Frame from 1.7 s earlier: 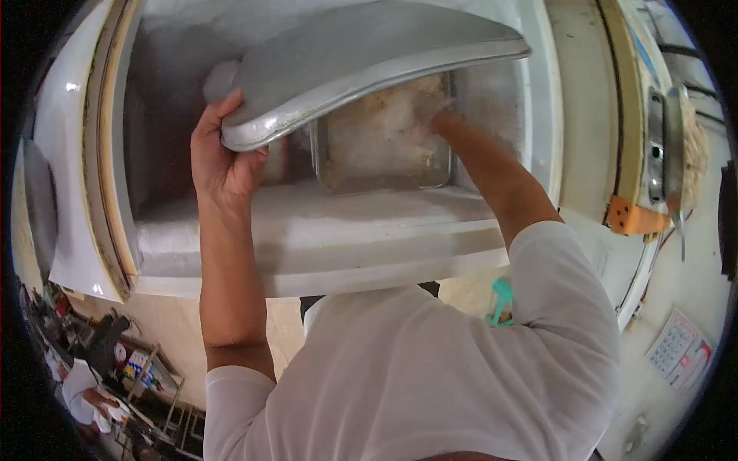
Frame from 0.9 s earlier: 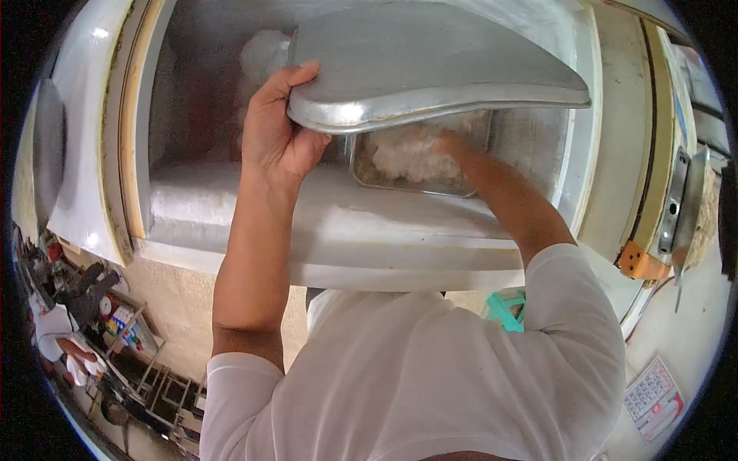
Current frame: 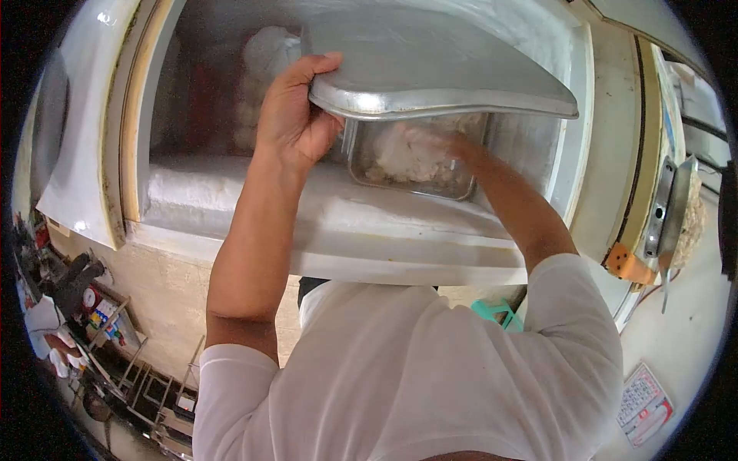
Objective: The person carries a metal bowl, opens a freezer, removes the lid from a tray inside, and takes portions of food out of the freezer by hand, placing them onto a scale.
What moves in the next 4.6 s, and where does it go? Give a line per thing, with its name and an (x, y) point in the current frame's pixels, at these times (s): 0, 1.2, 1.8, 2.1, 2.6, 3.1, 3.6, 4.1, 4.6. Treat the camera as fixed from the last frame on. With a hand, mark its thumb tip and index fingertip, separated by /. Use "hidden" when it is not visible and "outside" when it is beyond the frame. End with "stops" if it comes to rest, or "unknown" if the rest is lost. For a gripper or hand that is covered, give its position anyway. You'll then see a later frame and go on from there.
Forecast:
clear plastic bag: (409, 150) (401, 152) (423, 156) (440, 163) (431, 168) (439, 165) (427, 149) hidden hidden
left hand: (327, 58)/(334, 54) (334, 55)/(343, 53) (327, 55)/(334, 55) (333, 57)/(340, 55) (327, 58)/(340, 53) (336, 59)/(344, 56) stops
right hand: (402, 153)/(398, 139) (376, 135)/(374, 119) (405, 160)/(403, 149) (430, 168)/(430, 157) (420, 162)/(420, 159) (433, 139)/(430, 127) (422, 143)/(424, 129) (459, 125)/(459, 109) (407, 131)/(403, 119)

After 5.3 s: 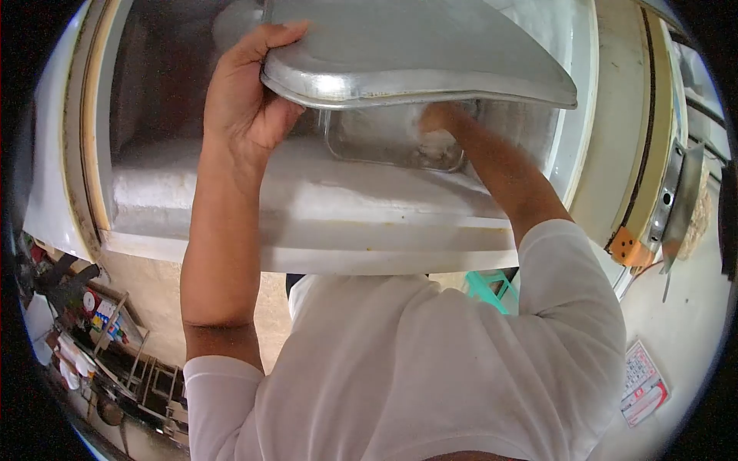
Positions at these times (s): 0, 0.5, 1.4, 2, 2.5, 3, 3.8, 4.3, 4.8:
rectangular metal tray lid: (409, 51) (399, 45) (443, 20) (444, 24) (453, 40) (475, 91) (443, 90) (449, 76) (498, 27)
clear plastic bag: (431, 131) (415, 137) (541, 167) (682, 276) (695, 223) (692, 209) (679, 182) (606, 167) (522, 171)
handful of chopped meat: hidden (415, 150) (520, 115) (706, 223) (693, 225) stops
left hand: (287, 24)/(298, 23) (285, 24)/(295, 21) (273, 17)/(274, 17) (266, 24)/(266, 22) (296, 27)/(287, 28) (302, 113)/(309, 105) (320, 105)/(316, 74) (358, 83)/(360, 66) outside
right hand: (422, 134)/(419, 126) (409, 123)/(405, 117) (497, 120)/(524, 88) unknown

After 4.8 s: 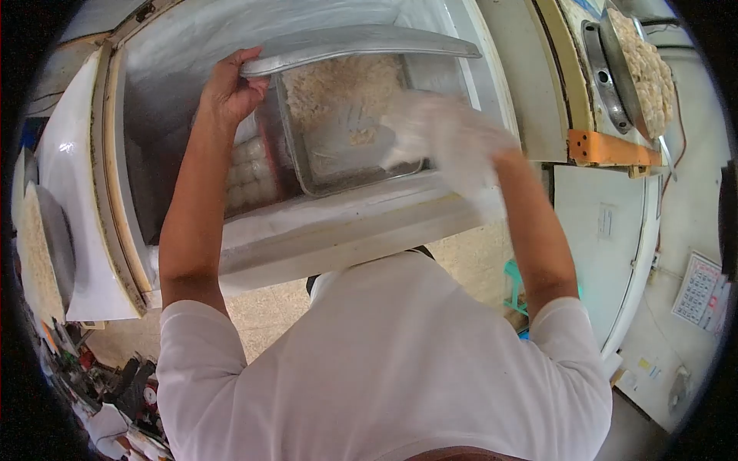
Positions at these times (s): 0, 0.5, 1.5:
rectangular metal tray lid: (357, 44) (355, 78) (369, 101)
clear plastic bag: (444, 136) (351, 155) hidden
left hand: (255, 51)/(255, 57) (270, 92)/(276, 91) (310, 126)/(294, 127)
right hand: (414, 153)/(409, 151) (372, 154)/(380, 150) (551, 241)/(546, 222)

